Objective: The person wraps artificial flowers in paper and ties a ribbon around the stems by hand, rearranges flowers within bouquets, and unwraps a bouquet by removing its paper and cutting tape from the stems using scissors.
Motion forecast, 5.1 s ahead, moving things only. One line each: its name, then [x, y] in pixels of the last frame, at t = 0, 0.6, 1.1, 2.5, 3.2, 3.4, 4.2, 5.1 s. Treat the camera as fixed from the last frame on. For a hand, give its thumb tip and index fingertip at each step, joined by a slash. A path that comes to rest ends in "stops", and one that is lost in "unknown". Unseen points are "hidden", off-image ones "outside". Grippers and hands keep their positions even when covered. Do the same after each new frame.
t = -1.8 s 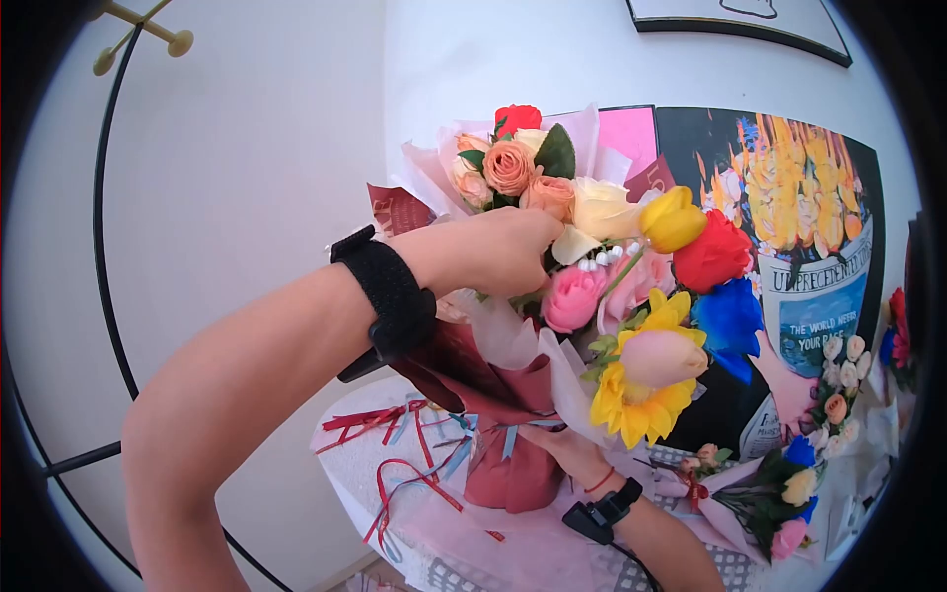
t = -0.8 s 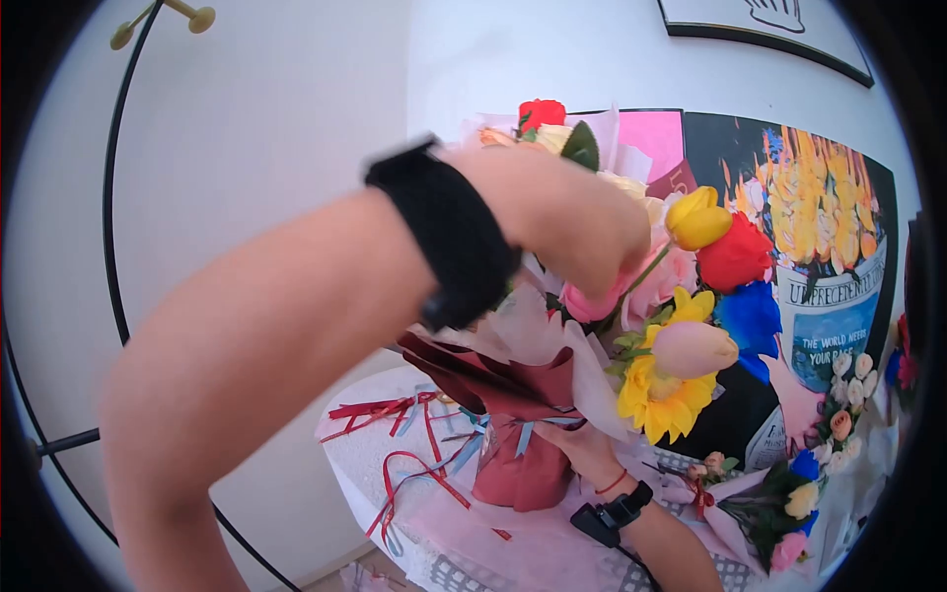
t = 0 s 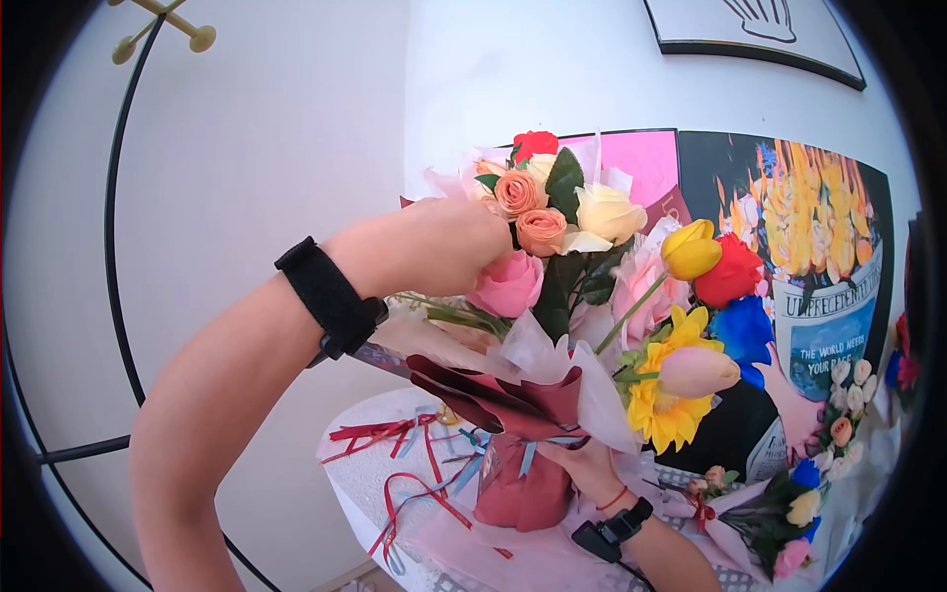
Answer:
mixed flower bouquet in dark red paper: [533, 333] [536, 341] [489, 349] [509, 347] [489, 341] [493, 342] [487, 337] [496, 335]
large cream rose: [608, 215] [608, 215] [608, 215] [560, 193] [555, 207] [550, 213] [482, 199] hidden
left hand: [461, 270]/[470, 271] [501, 317]/[487, 308] [510, 329]/[514, 322] [536, 196]/[541, 184] [533, 274]/[507, 222] [519, 304]/[487, 227] [454, 257]/[446, 225] [468, 214]/[465, 204]
right hand: [537, 450]/[552, 418] [560, 444]/[576, 402] [726, 256]/[722, 251] [539, 220]/[533, 215] [577, 167]/[551, 135] [583, 230]/[569, 192] [598, 204]/[582, 170] [556, 224]/[543, 186]

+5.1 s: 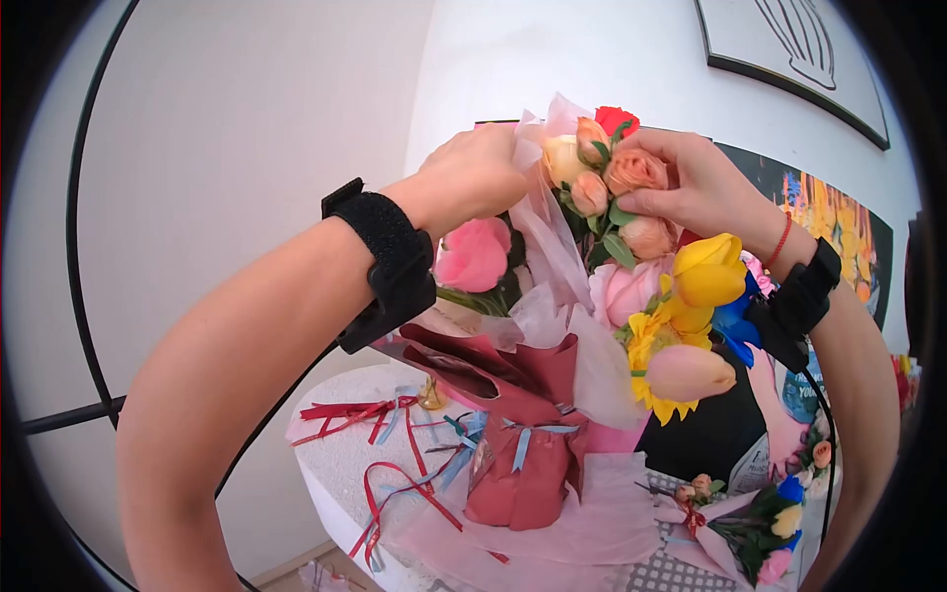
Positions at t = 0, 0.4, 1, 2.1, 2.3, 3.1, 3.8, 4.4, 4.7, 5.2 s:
mixed flower bouquet in dark red paper: [536, 323] [546, 319] [583, 327] [576, 322] [577, 325] [580, 324] [565, 323] stops
yellow tulip: [709, 271] [709, 271] [709, 271] [589, 300] [618, 301] [529, 174] [526, 138] [513, 57] outside [497, 10]
yellow sunflower: [663, 352] [663, 352] [663, 352] [653, 336] [641, 323] [599, 278] [574, 263] [616, 233] [623, 236] [618, 242]
left hand: [520, 180]/[511, 168] [513, 180]/[524, 167] [518, 173]/[499, 167] [554, 398]/[556, 365] [561, 407]/[559, 377] [561, 232]/[542, 248] [528, 205]/[514, 218] [514, 121]/[502, 136] [484, 54]/[474, 75] [522, 72]/[513, 96]
right hand: [628, 209]/[616, 165] [638, 173]/[638, 149] [674, 191]/[667, 198] [671, 366]/[673, 269] [616, 306]/[602, 232] [658, 293]/[649, 282] [602, 305]/[606, 260] [655, 272]/[643, 236] [661, 276]/[648, 240] [644, 279]/[640, 241]

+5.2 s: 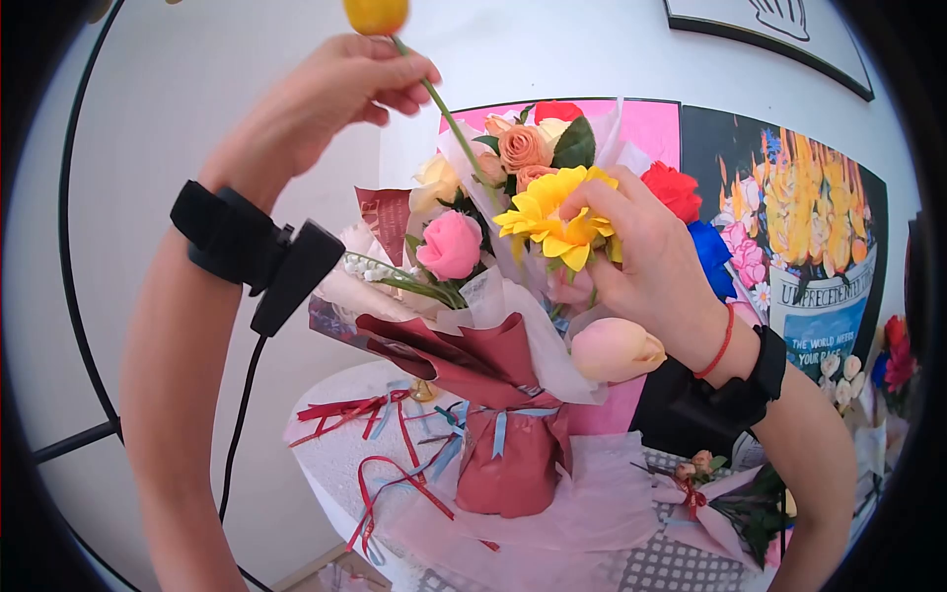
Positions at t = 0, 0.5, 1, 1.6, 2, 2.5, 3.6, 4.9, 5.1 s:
mixed flower bouquet in dark red paper: [507, 308] [508, 308] [502, 312] [499, 311] [502, 311] [499, 315] [482, 316] [499, 314] [501, 313]
yellow tulip: [376, 13] [457, 153] [432, 161] [447, 160] [464, 185] stops
yellow sunflower: [562, 216] [555, 222] [547, 251] [493, 260] [519, 262] [525, 258] [539, 262] [572, 266] [572, 266]
left hand: [431, 63]/[431, 86] [478, 212]/[468, 231] [453, 222]/[435, 217] [471, 196]/[458, 178] [452, 248]/[446, 232] [433, 220]/[422, 208] [400, 178]/[405, 164] [370, 275]/[361, 251] [409, 224]/[389, 244]
right hand: [590, 252]/[579, 212] [597, 258]/[578, 220] [560, 282]/[555, 222] [534, 298]/[523, 267] [553, 304]/[531, 224] [569, 313]/[558, 253] [569, 301]/[546, 212] [513, 429]/[555, 384] [517, 427]/[553, 388]

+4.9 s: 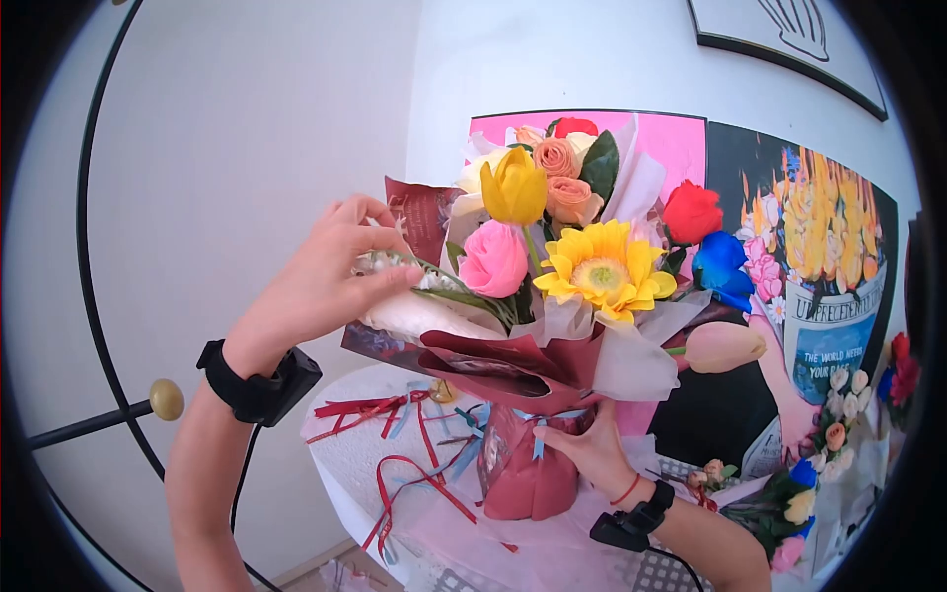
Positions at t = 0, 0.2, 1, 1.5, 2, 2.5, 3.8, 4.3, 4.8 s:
mixed flower bouquet in dark red paper: [530, 318] [531, 317] [534, 318] [535, 318] [534, 317] [536, 319] [534, 320] [533, 320] [570, 326]
large cream rose: [481, 175] [481, 175] [481, 175] [481, 175] [481, 175] [488, 178] [616, 167] stops
left hand: [420, 273]/[408, 250] [464, 225]/[440, 244] [472, 242]/[477, 225] [475, 256]/[470, 236] [446, 250]/[435, 247] [502, 235]/[476, 160] [390, 150]/[405, 158] [498, 422]/[495, 383] [529, 438]/[533, 410]
right hand: [539, 431]/[579, 389] [544, 429]/[578, 392] [543, 434]/[576, 388] [536, 438]/[586, 387] [548, 432]/[588, 389] [548, 437]/[588, 387] [541, 436]/[587, 383] [555, 443]/[587, 390] [572, 469]/[599, 415]

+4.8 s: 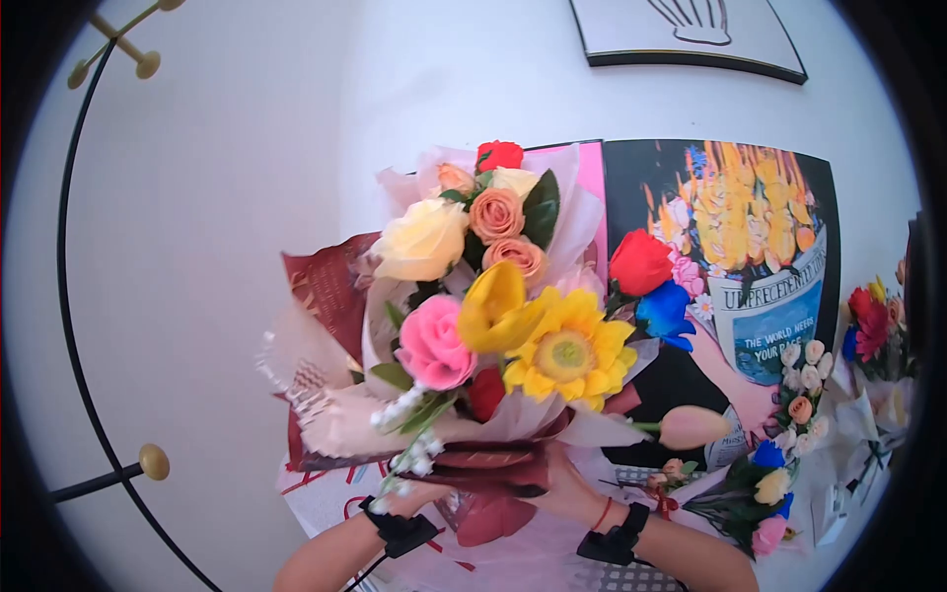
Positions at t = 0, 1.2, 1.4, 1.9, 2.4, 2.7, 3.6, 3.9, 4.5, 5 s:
mixed flower bouquet in dark red paper: [488, 363] hidden hidden hidden hidden hidden hidden hidden hidden [453, 364]
right hand: [507, 490]/[528, 439] [726, 336]/[715, 327] [673, 303]/[653, 293] [540, 397]/[518, 379] [538, 409]/[513, 410] [548, 387]/[530, 385] [483, 335]/[443, 310] [456, 348]/[442, 335] [483, 314]/[423, 287] [577, 359]/[557, 348]

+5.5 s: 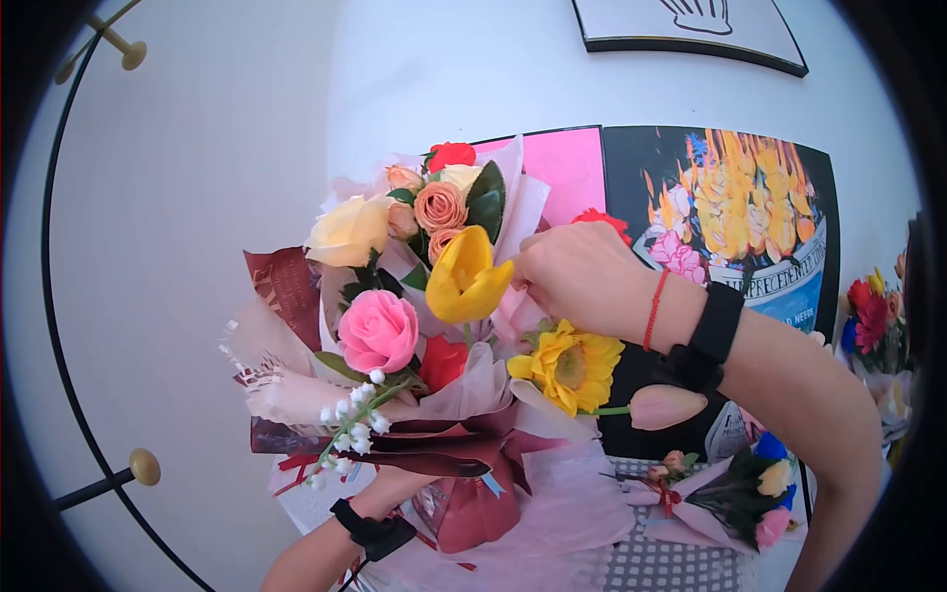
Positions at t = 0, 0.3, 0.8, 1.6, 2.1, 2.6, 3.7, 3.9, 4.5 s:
yellow sunflower: [570, 366] [570, 366] [570, 366] [550, 354] [528, 259] [522, 298] [530, 315] stops
right hand: [540, 292]/[529, 285] [498, 258]/[496, 234] [426, 301]/[435, 307] [557, 336]/[539, 316] [538, 216]/[536, 209] [522, 252]/[518, 235] [528, 203]/[516, 185] [494, 201]/[457, 164] [506, 227]/[499, 225]

